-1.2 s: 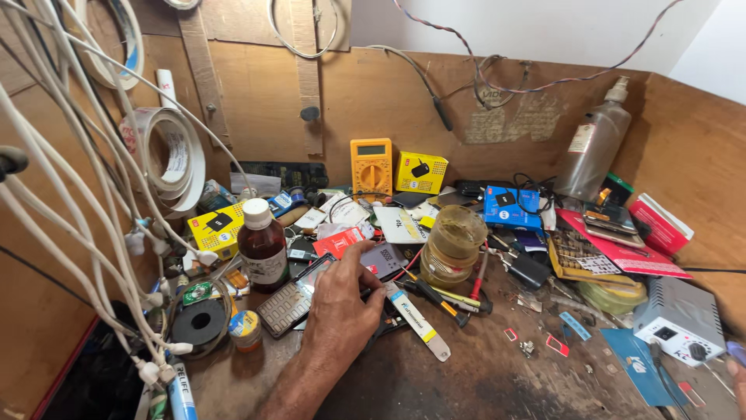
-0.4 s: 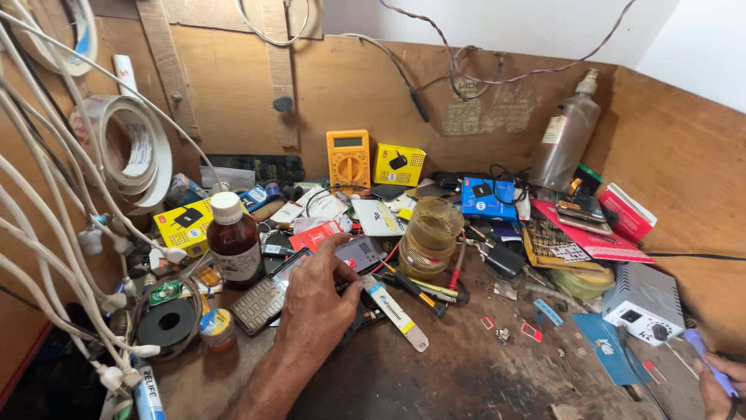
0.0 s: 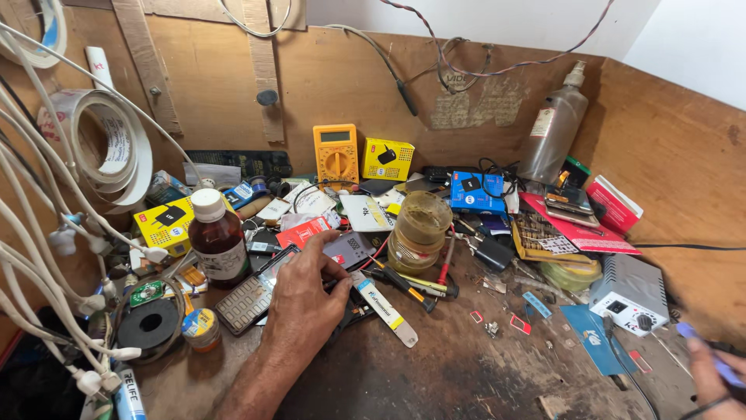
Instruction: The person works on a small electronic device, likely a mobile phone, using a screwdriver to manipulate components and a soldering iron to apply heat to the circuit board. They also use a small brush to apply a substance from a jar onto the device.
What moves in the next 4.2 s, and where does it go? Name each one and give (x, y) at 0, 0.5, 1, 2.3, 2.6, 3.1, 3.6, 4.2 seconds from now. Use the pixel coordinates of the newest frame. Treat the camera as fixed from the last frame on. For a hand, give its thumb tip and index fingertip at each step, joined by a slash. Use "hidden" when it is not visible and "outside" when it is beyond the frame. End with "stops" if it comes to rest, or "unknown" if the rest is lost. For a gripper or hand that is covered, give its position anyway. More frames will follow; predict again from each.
purple-handled soldering iron: (706, 354) (593, 326) (437, 287) (417, 314) stops
right hand: (684, 340)/(693, 338) (630, 313)/(639, 309) (428, 289)/(423, 262) (398, 312)/(400, 293) (397, 311)/(400, 294) (395, 311)/(398, 293) (393, 312)/(395, 297) (399, 311)/(401, 294)

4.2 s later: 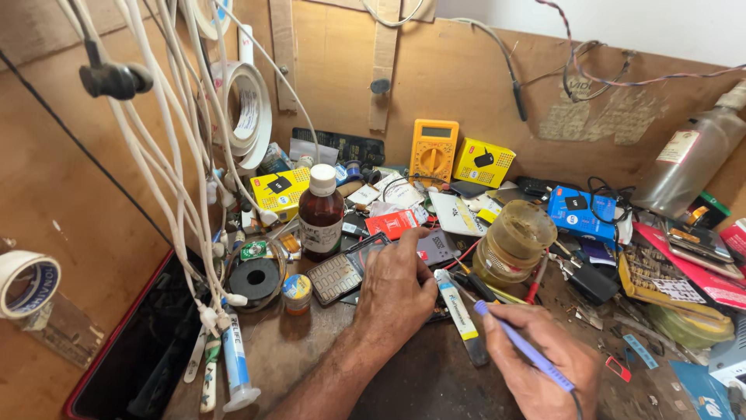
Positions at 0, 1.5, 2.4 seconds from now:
purple-handled soldering iron: (512, 335) (518, 326) (531, 304)
right hand: (488, 324)/(494, 307) (489, 322)/(500, 295) (506, 298)/(504, 282)

